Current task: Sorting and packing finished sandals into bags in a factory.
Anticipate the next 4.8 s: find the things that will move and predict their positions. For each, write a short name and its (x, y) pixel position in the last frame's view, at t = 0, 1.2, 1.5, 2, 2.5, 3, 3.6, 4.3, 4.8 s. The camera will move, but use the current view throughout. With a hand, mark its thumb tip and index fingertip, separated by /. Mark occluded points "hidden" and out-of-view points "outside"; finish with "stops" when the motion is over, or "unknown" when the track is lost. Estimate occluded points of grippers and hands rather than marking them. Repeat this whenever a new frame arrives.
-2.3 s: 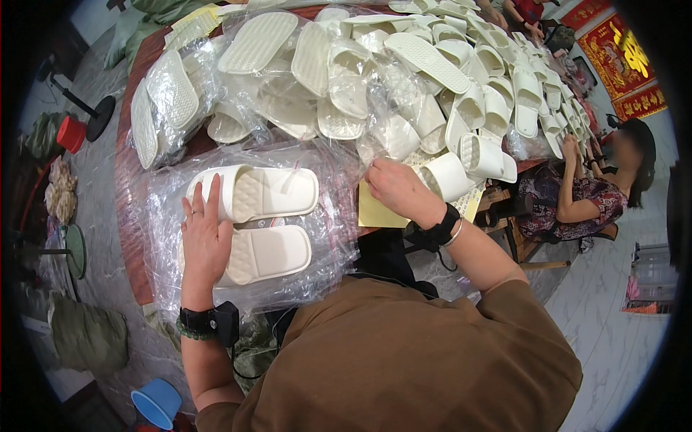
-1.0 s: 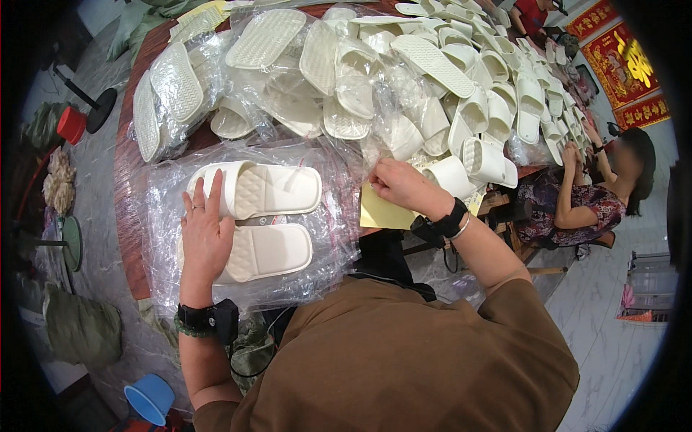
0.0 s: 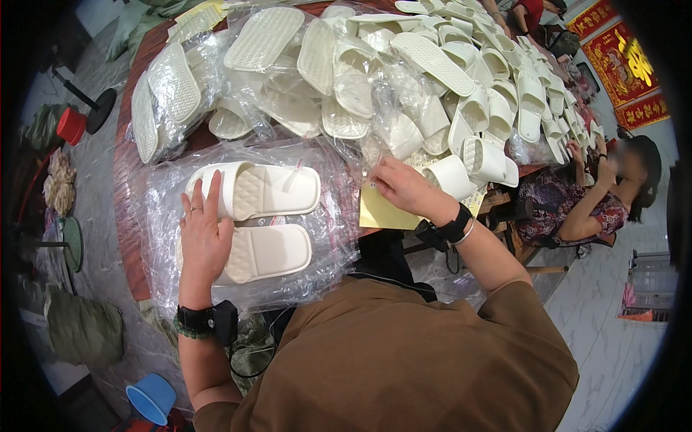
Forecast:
pair of white sandals: (257, 221) (257, 221) (257, 221) (257, 221) (257, 221) (250, 223) (250, 222) (245, 220) (244, 226)
right hand: (379, 186)/(375, 179) (376, 193)/(375, 186) (374, 193)/(376, 186) (389, 190)/(391, 183) (308, 198)/(302, 188) (280, 193)/(275, 188) (269, 189)/(263, 187) (310, 194)/(277, 191) (258, 234)/(253, 210)

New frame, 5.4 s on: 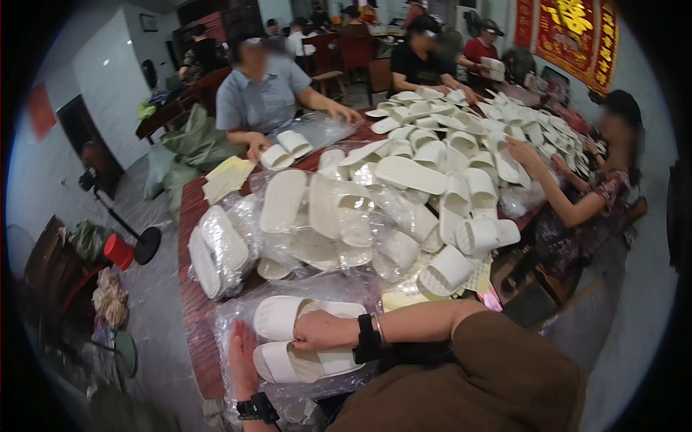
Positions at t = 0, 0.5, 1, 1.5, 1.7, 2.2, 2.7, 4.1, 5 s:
pair of white sandals: (303, 339) (382, 190) (460, 114) (488, 142) (488, 142) (488, 142) (488, 142) hidden hidden
white slide sandal: (487, 234) (487, 234) (487, 234) (487, 234) (487, 234) (495, 195) (469, 105) hidden hidden
white slide sandal: (454, 205) (454, 205) (454, 205) (454, 205) (454, 205) (454, 205) (454, 205) (473, 138) hidden
left hand: (236, 336)/(235, 322) (242, 342)/(239, 327) (242, 348)/(240, 333) (241, 343)/(238, 327) (241, 342)/(238, 326) (243, 342)/(239, 326) (244, 341)/(240, 327) (244, 341)/(241, 325) (250, 341)/(245, 326)
right hand: (295, 346)/(309, 340) (395, 182)/(410, 194) (451, 116)/(460, 117) (466, 155)/(465, 149) (480, 197)/(484, 190) (499, 198)/(500, 181) (474, 111)/(482, 95) (484, 126)/(488, 133) (445, 138)/(445, 138)

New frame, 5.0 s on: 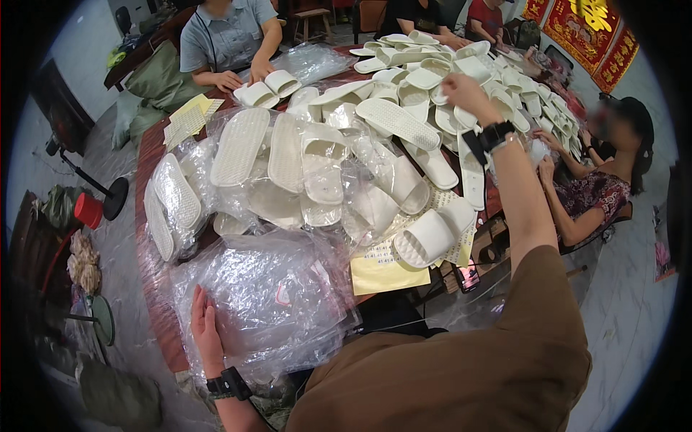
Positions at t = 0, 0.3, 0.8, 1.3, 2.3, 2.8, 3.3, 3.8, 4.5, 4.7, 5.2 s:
pair of white sandals with size stickers: (306, 159) (306, 159) (305, 165) (374, 106) (245, 304) (251, 305) (251, 305) (251, 305) (246, 308) (256, 312) (364, 275)
clear plastic bag: (309, 162) (309, 162) (314, 168) (379, 112) (254, 306) (262, 307) (262, 307) (266, 305) (264, 302) stops
left hand: (210, 307)/(204, 290) (210, 307)/(204, 289) (211, 308)/(204, 290) (213, 306)/(206, 288) (176, 303)/(192, 281) (205, 307)/(190, 284) stops
right hand: (444, 88)/(444, 88) (332, 190)/(338, 135) (336, 168)/(339, 151) (381, 63)/(382, 69) (314, 329)/(283, 339) (353, 283)/(341, 279) (319, 301)/(301, 286) (298, 313)/(283, 306) (261, 326)/(245, 316) (270, 328)/(260, 321) (390, 284)/(372, 281)

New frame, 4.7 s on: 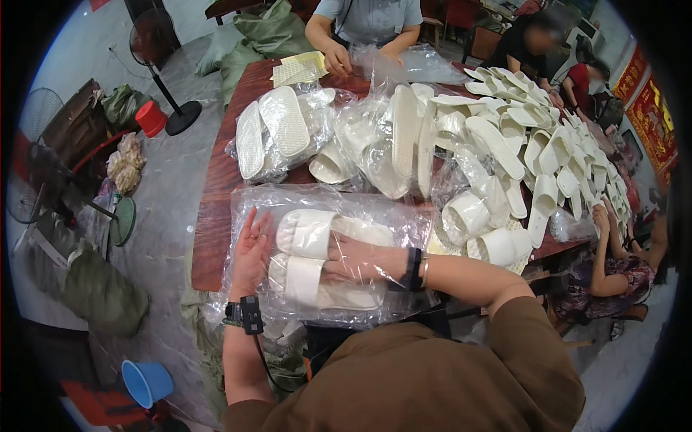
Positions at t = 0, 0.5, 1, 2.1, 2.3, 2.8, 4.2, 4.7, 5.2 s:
pair of white sandals with size stickers: (322, 259) (445, 256) (369, 209) (345, 261) stops
white sandal with textured sole: (495, 146) (495, 146) (495, 146) (492, 143) (492, 142) (510, 124) hidden hidden hidden
white slide sandal: hidden hidden hidden hidden hidden (511, 179) (509, 180) (546, 173) (601, 104)
left hand: (267, 237)/(256, 209) (266, 239)/(257, 212) (268, 237)/(260, 212) (306, 253)/(302, 225) (304, 254)/(301, 227) (303, 256)/(299, 229) (299, 254)/(294, 229) stops
right hand: (331, 279)/(322, 269) (467, 269)/(450, 263) (397, 246)/(380, 237) (478, 159)/(474, 139) (509, 172)/(510, 138) (520, 147)/(521, 144) (517, 173)/(523, 169) (559, 164)/(554, 156) (615, 106)/(615, 96)

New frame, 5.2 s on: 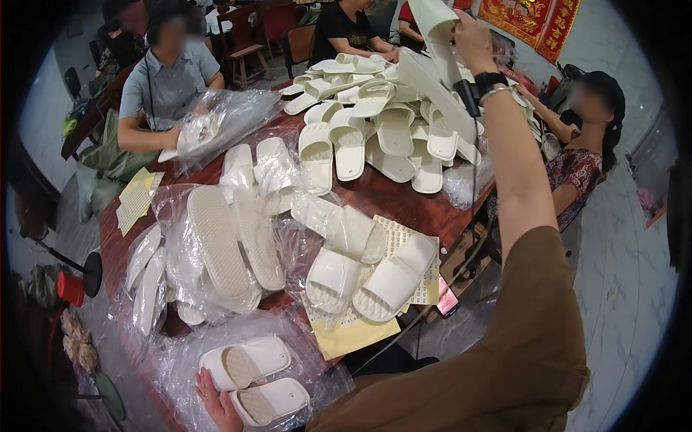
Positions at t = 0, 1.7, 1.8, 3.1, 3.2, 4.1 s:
white slide sandal: (348, 146) (356, 107) (359, 96) hidden hidden hidden
right hand: (458, 21)/(453, 11) (374, 97)/(373, 106) (381, 87)/(380, 95) (291, 336)/(266, 327) (283, 388)/(251, 383) (273, 376)/(232, 365)

